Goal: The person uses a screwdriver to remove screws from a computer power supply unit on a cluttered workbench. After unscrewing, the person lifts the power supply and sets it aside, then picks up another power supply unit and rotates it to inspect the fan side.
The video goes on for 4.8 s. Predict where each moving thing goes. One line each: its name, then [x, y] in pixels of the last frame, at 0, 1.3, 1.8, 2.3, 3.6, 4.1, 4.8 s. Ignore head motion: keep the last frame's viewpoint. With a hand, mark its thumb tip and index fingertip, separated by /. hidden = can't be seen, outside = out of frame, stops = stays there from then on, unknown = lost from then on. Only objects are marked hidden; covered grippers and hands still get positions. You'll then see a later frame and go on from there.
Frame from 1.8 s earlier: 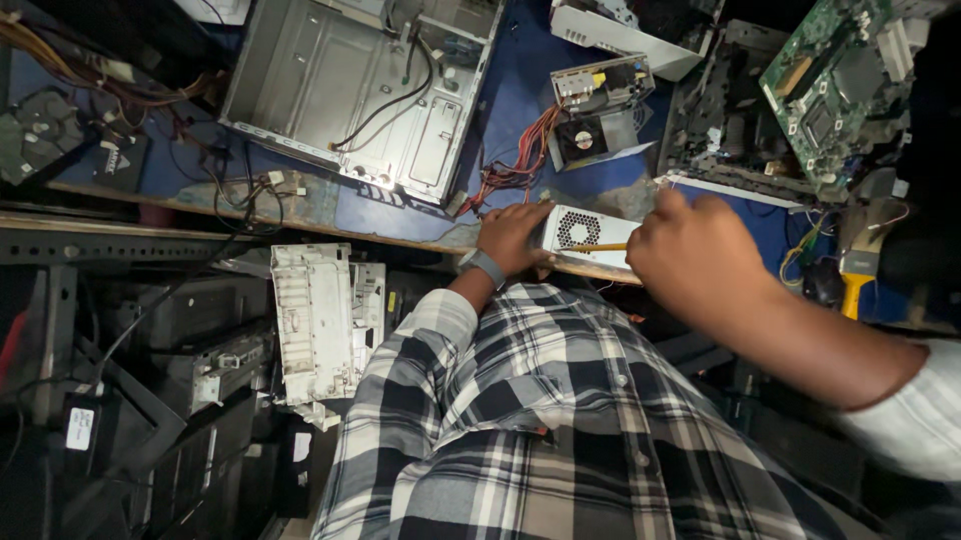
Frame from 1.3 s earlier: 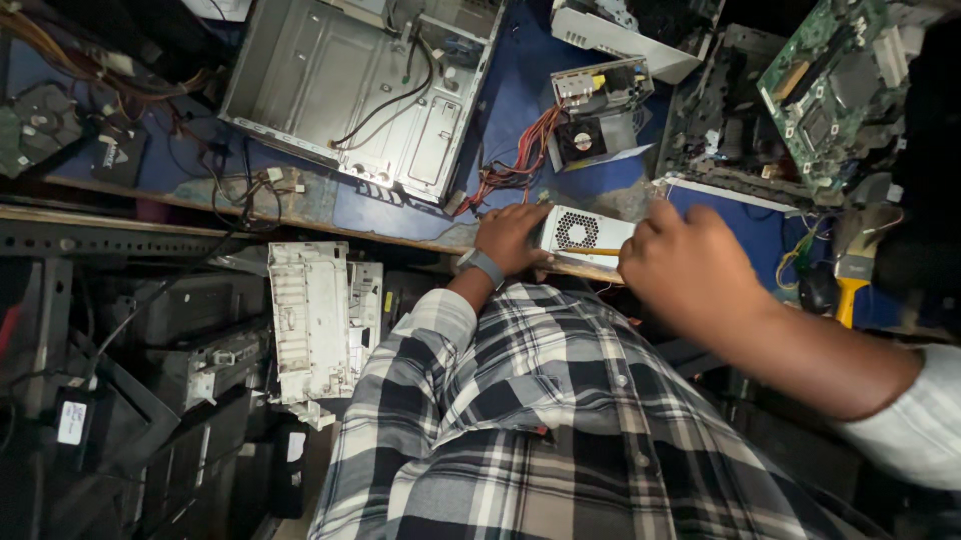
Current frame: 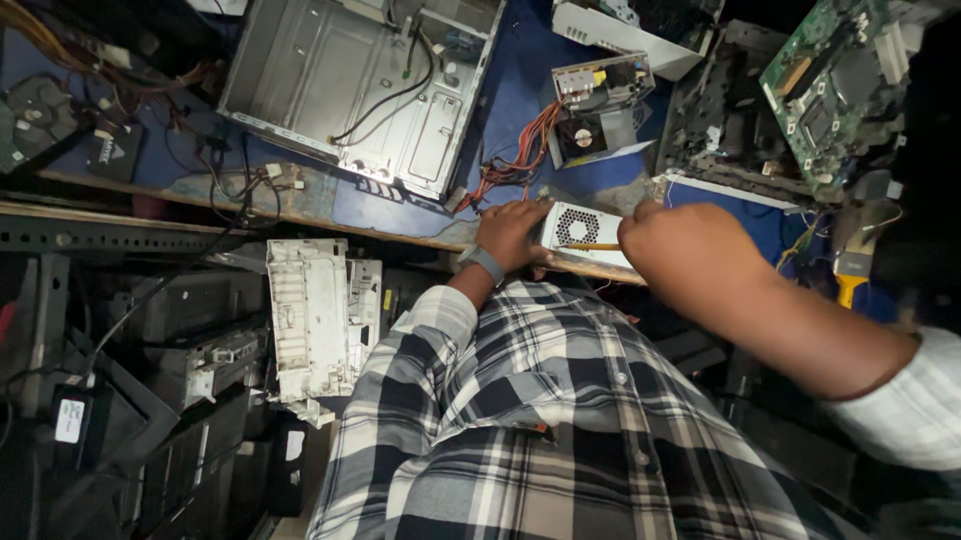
long yellow screwdriver: [604, 247] [612, 250] [604, 249] [603, 248] [630, 302] [695, 304] [717, 272]
left hand: [548, 261]/[552, 200] [546, 260]/[552, 200] [548, 259]/[552, 198] [548, 259]/[551, 200] [527, 267]/[535, 208] [553, 270]/[556, 209] [556, 262]/[565, 205]
right hand: [656, 255]/[651, 239] [659, 252]/[662, 243] [650, 256]/[653, 247] [658, 277]/[665, 269] [679, 341]/[698, 338] [705, 346]/[700, 354] [721, 305]/[723, 308]

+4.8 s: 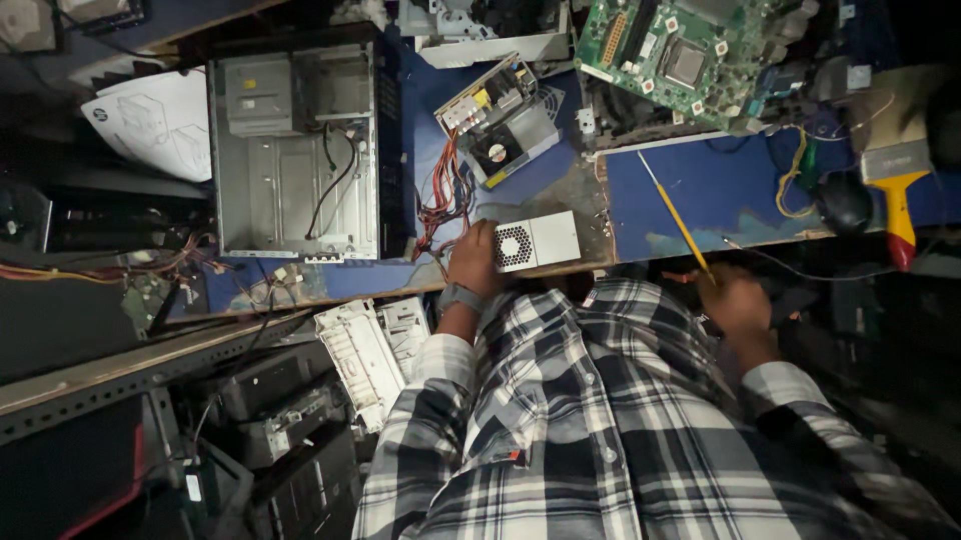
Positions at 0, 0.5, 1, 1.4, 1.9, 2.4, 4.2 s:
long yellow screwdriver: [682, 229] [692, 217] [698, 225] [749, 229] [844, 220] [681, 166] [549, 206]
closed gray power supply with honeycomb vent: [535, 241] [537, 241] [540, 263] [593, 266] [714, 280] [506, 239] outside
left hand: [510, 272]/[494, 222] [509, 260]/[498, 225] [519, 298]/[498, 254] [559, 320]/[544, 256] [657, 344]/[650, 250] [493, 313]/[461, 248] outside
right hand: [692, 264]/[703, 264] [705, 268]/[714, 263] [700, 272]/[714, 267] [687, 281]/[701, 281] [707, 322]/[745, 266] [636, 258]/[641, 229] [545, 251]/[548, 240]

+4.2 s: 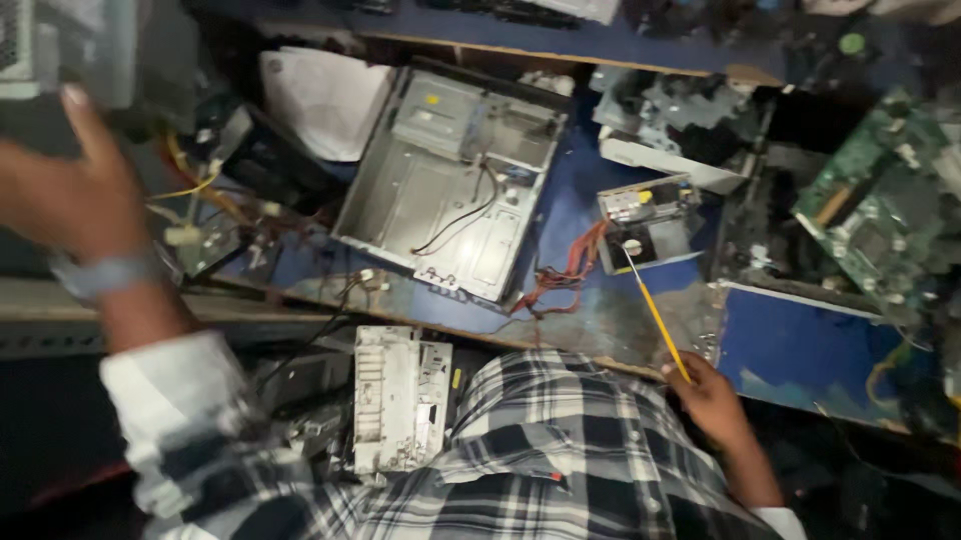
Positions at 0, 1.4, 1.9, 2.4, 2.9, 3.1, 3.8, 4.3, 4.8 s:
long yellow screwdriver: [658, 321] [773, 371] [770, 368] [769, 387] stops
open power supply with exposed fan and wires: [649, 224] [651, 228] [638, 247] [625, 302] [624, 307] [622, 307] [618, 308] [621, 309] [615, 298]
left hand: [106, 129]/[5, 100] [619, 228]/[611, 190] [608, 251]/[592, 241] [590, 308]/[580, 286] [591, 341]/[565, 284] [580, 341]/[572, 292] [576, 345]/[571, 288] [586, 358]/[574, 287] [593, 357]/[584, 294]
right hand: [667, 367]/[666, 357] [795, 405]/[803, 390] [789, 396]/[814, 397] [673, 355]/[672, 351] [629, 342]/[630, 328] [624, 341]/[623, 338] [619, 337]/[621, 330] [619, 337]/[615, 332] [610, 314]/[604, 318]

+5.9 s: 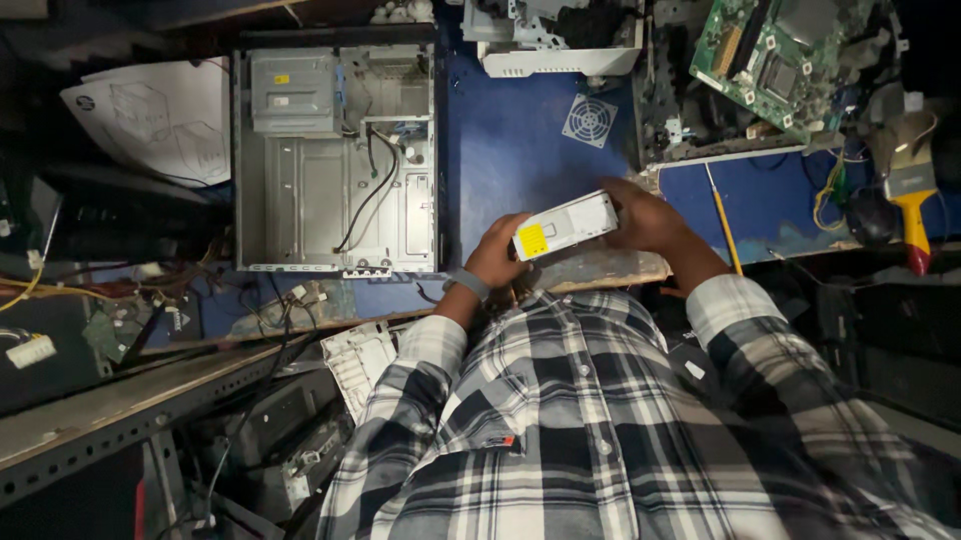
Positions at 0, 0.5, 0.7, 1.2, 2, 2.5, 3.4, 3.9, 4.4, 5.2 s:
open power supply with exposed fan and wires: [565, 226] [563, 225] [563, 230] [564, 230] [570, 236] [566, 235] [562, 232] [558, 238] stops
left hand: [533, 266]/[534, 209] [530, 263]/[514, 231] [526, 267]/[523, 250] [527, 268]/[509, 228] [540, 286]/[521, 228] [538, 282]/[515, 226] [535, 256]/[520, 236] [527, 253]/[508, 233] [535, 291]/[516, 227] [526, 298]/[515, 239]
right hand: [592, 240]/[593, 166] [595, 238]/[591, 172] [592, 242]/[588, 177] [581, 234]/[592, 191] [590, 230]/[613, 211] [594, 227]/[611, 211] [583, 208]/[592, 188] [584, 223]/[594, 203] [592, 221]/[596, 203] [594, 233]/[598, 216]

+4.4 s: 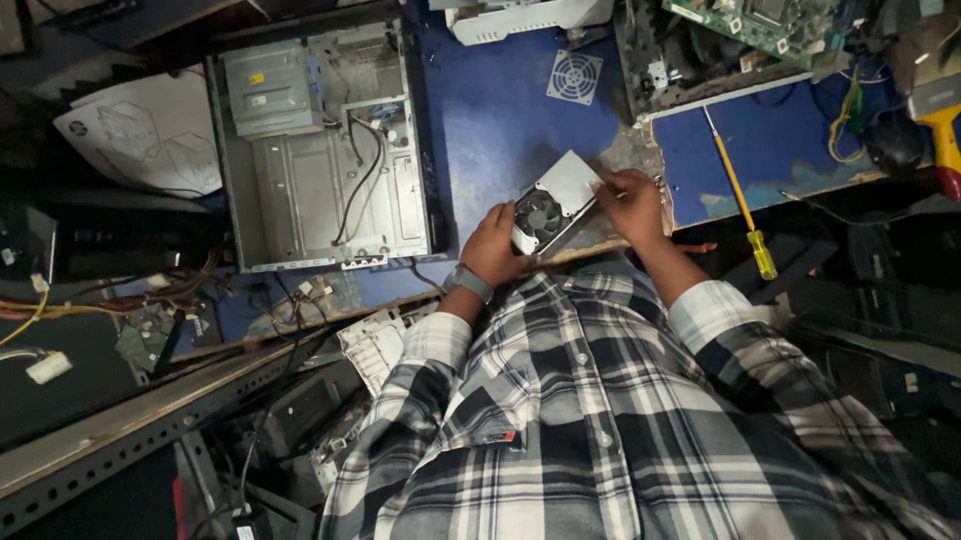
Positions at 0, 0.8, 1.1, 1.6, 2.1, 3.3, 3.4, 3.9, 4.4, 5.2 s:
left hand: [538, 260]/[511, 196] [530, 268]/[511, 209] [530, 268]/[524, 223] [527, 269]/[525, 229] [525, 269]/[521, 230] [525, 268]/[535, 245] [527, 274]/[532, 247] [534, 267]/[535, 244] [533, 270]/[533, 245] [527, 264]/[533, 228]

